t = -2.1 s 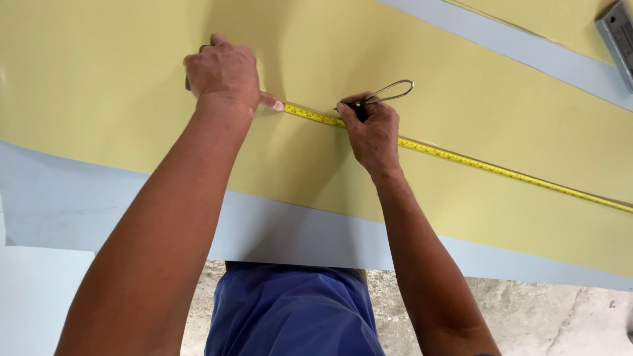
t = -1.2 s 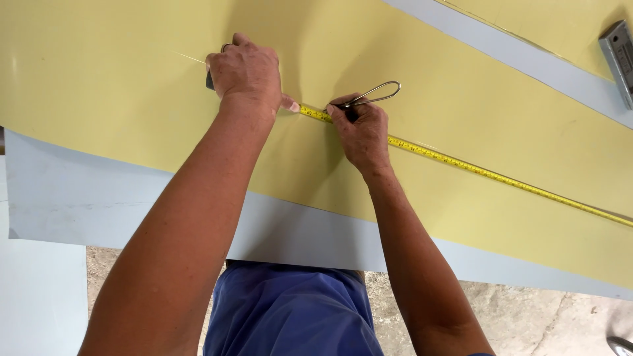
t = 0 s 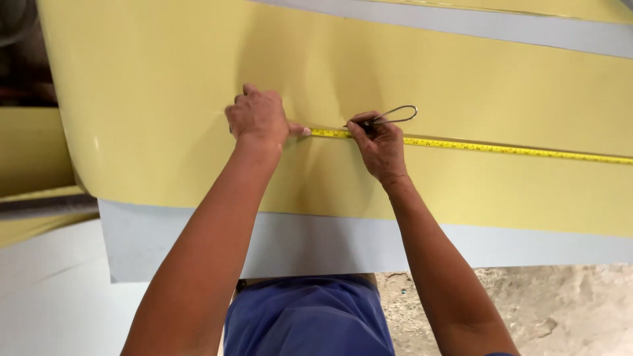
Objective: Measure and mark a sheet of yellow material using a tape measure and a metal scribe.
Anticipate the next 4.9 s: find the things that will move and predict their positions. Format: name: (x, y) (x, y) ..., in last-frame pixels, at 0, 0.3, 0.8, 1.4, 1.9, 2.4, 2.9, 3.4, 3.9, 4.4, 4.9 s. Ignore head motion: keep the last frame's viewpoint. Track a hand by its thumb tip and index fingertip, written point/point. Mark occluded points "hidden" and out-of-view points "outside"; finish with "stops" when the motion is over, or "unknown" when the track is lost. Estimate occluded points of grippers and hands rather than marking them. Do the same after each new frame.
tape measure with yellow blade: (247, 123) (197, 110) (179, 110) (182, 111) stops
metal scribe with loop handle: (381, 119) (413, 127) (420, 126) (381, 125) (383, 122) (380, 119) (358, 117) (358, 113) (331, 110) (329, 111) (329, 104)
left hand: (310, 137)/(267, 111) (263, 129)/(215, 101) (252, 133)/(196, 116) (251, 136)/(198, 111) (252, 136)/(201, 111) (254, 136)/(203, 112) (253, 134)/(205, 108) (254, 134)/(206, 110) (257, 133)/(206, 105) stops
right hand: (353, 122)/(355, 121) (382, 129)/(384, 130) (386, 127)/(388, 129) (352, 129)/(354, 131) (353, 130)/(355, 133) (349, 126)/(350, 127) (328, 124)/(331, 128) (327, 124)/(329, 126) (302, 118)/(306, 121) (300, 120)/(302, 123) (301, 114)/(304, 116)

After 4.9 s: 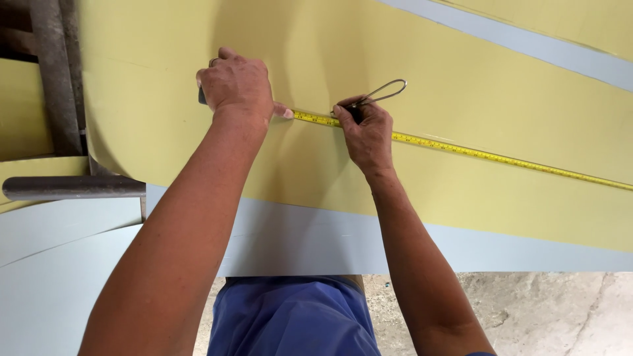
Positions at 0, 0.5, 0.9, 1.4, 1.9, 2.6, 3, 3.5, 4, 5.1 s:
tape measure with yellow blade: (216, 95) (218, 90) (219, 91) (222, 92) (222, 90) (208, 102) (225, 116) (234, 133) (232, 137) (188, 129)
metal scribe with loop handle: (369, 98) (344, 95) (341, 94) (342, 89) (386, 127) (348, 202) (362, 211) (362, 218) (320, 195) (455, 175)
long yellow sheet: (380, 115) (380, 115) (380, 115) (380, 115) (380, 115) (372, 118) (363, 123) (349, 126) stops
left hand: (290, 123)/(238, 86) (292, 117)/(243, 75) (293, 118)/(245, 78) (292, 118)/(246, 77) (294, 118)/(246, 78) (282, 127)/(230, 89) (294, 135)/(252, 104) (295, 149)/(256, 120) (295, 150)/(255, 125) (258, 150)/(204, 129)
right hand: (338, 107)/(340, 108) (313, 101)/(315, 103) (310, 103)/(313, 105) (311, 98)/(313, 100) (355, 118)/(353, 115) (343, 188)/(344, 172) (355, 192)/(357, 177) (356, 203)/(359, 192) (321, 173)/(325, 161) (437, 163)/(434, 154)

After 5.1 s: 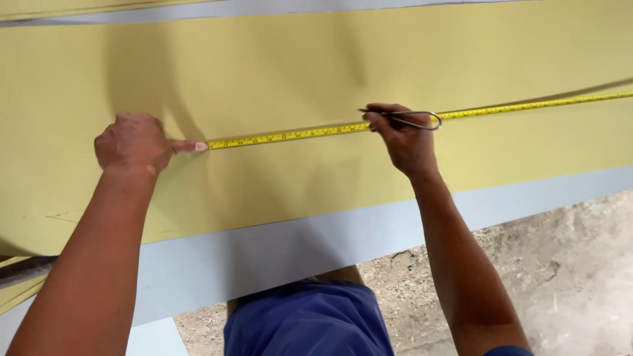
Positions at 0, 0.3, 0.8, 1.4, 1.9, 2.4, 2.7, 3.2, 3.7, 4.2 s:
tape measure with yellow blade: (129, 148) (129, 143) (129, 140) (134, 140) (136, 138) (134, 134) (140, 134) (140, 132) stops
metal scribe with loop handle: (401, 117) (383, 108) (384, 108) (393, 100) (388, 104) (387, 102) (388, 100) (373, 101) (362, 103) (360, 103)
left hand: (203, 150)/(149, 144) (202, 148)/(156, 149) (198, 143)/(153, 148) (199, 143)/(158, 147) (199, 141)/(158, 145) (200, 140)/(157, 143) (207, 141)/(162, 139) (208, 139)/(157, 135) stops
right hand: (377, 110)/(374, 102) (356, 117)/(358, 116) (358, 115)/(360, 117) (363, 109)/(366, 109) (355, 117)/(361, 116) (355, 115)/(362, 117) (355, 114)/(361, 115) (341, 112)/(346, 112) (332, 113)/(338, 113) (332, 114)/(337, 114)

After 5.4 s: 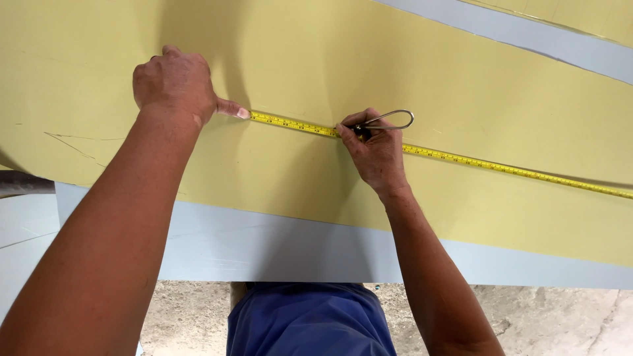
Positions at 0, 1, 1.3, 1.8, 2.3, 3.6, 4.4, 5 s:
tape measure with yellow blade: (169, 94) (170, 92) (172, 90) (173, 92) (174, 92) (185, 96) (128, 85) (133, 85)
metal scribe with loop handle: (375, 125) (348, 101) (349, 97) (350, 91) (319, 89) (329, 103) (335, 106) (315, 97)
left hand: (241, 122)/(184, 95) (248, 113)/(193, 77) (251, 114)/(202, 80) (252, 115)/(202, 82) (254, 112)/(206, 82) (259, 112)/(210, 77) (210, 108)/(152, 75) (214, 108)/(163, 78)
right hand: (339, 127)/(345, 130) (314, 108)/(321, 111) (314, 105)/(321, 109) (314, 102)/(319, 108) (285, 99)/(294, 102) (290, 99)/(298, 99) (300, 105)/(307, 109) (280, 102)/(288, 106)

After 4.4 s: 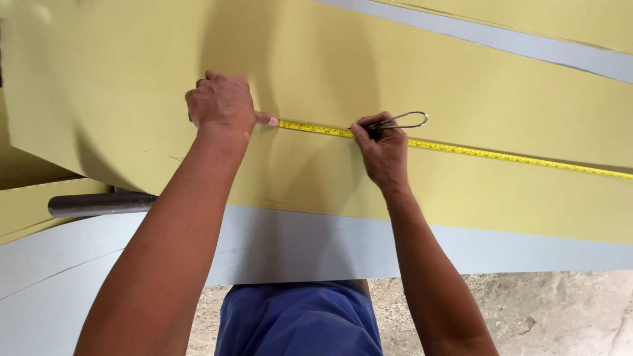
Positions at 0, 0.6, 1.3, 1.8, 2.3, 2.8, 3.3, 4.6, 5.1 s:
tape measure with yellow blade: (207, 112) (211, 112) (212, 113) (214, 114) (216, 113) (220, 114) (201, 113) (207, 108) (181, 114)
metal scribe with loop handle: (389, 124) (370, 117) (346, 107) (342, 109) (347, 105) (343, 113) (337, 110) (336, 104) (337, 119)
left hand: (275, 129)/(224, 102) (279, 129)/(234, 104) (280, 129)/(236, 101) (281, 129)/(237, 99) (281, 130)/(240, 100) (285, 129)/(240, 101) (268, 128)/(222, 100) (268, 127)/(228, 96) (247, 130)/(195, 101)
right hand: (356, 124)/(362, 127) (338, 122)/(344, 125) (316, 115)/(322, 116) (312, 119)/(319, 121) (315, 116)/(323, 118) (308, 116)/(314, 117) (305, 119)/(312, 121) (302, 114)/(309, 115) (304, 123)/(311, 124)

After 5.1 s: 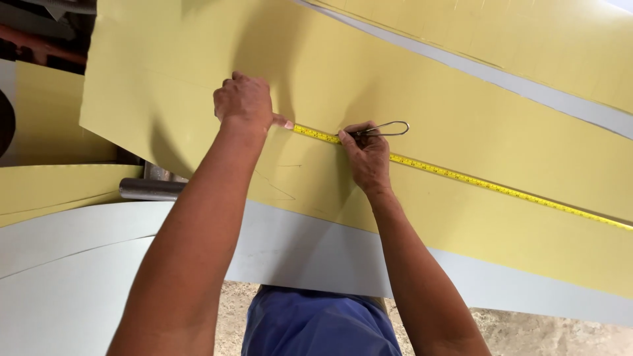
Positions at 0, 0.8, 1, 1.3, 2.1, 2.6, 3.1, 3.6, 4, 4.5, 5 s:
tape measure with yellow blade: (232, 108) (230, 108) (230, 107) (231, 107) (232, 107) (223, 119) (251, 144) (259, 144) (264, 139) (221, 126) (222, 123)
metal scribe with loop handle: (374, 132) (339, 115) (340, 114) (343, 110) (445, 200) (478, 237) (498, 236) (336, 216) (353, 202) (370, 205) (401, 155)
long yellow sheet: (386, 138) (386, 138) (386, 138) (386, 138) (386, 138) (375, 149) (348, 149) (363, 158) (370, 146) stops
left hand: (288, 131)/(246, 99) (288, 131)/(255, 97) (288, 131)/(255, 97) (289, 132)/(256, 98) (288, 132)/(256, 97) (282, 139)/(246, 108) (305, 157)/(276, 129) (314, 161)/(280, 136) (312, 158)/(277, 129) (279, 146)/(238, 120) (281, 145)/(238, 123)
right hand: (342, 131)/(348, 133) (312, 124)/(319, 125) (313, 124)/(318, 125) (316, 120)/(321, 122) (459, 184)/(458, 173) (479, 231)/(515, 235) (498, 232)/(533, 234) (337, 204)/(352, 203) (354, 191)/(370, 192) (373, 193)/(386, 193) (375, 151)/(375, 149)

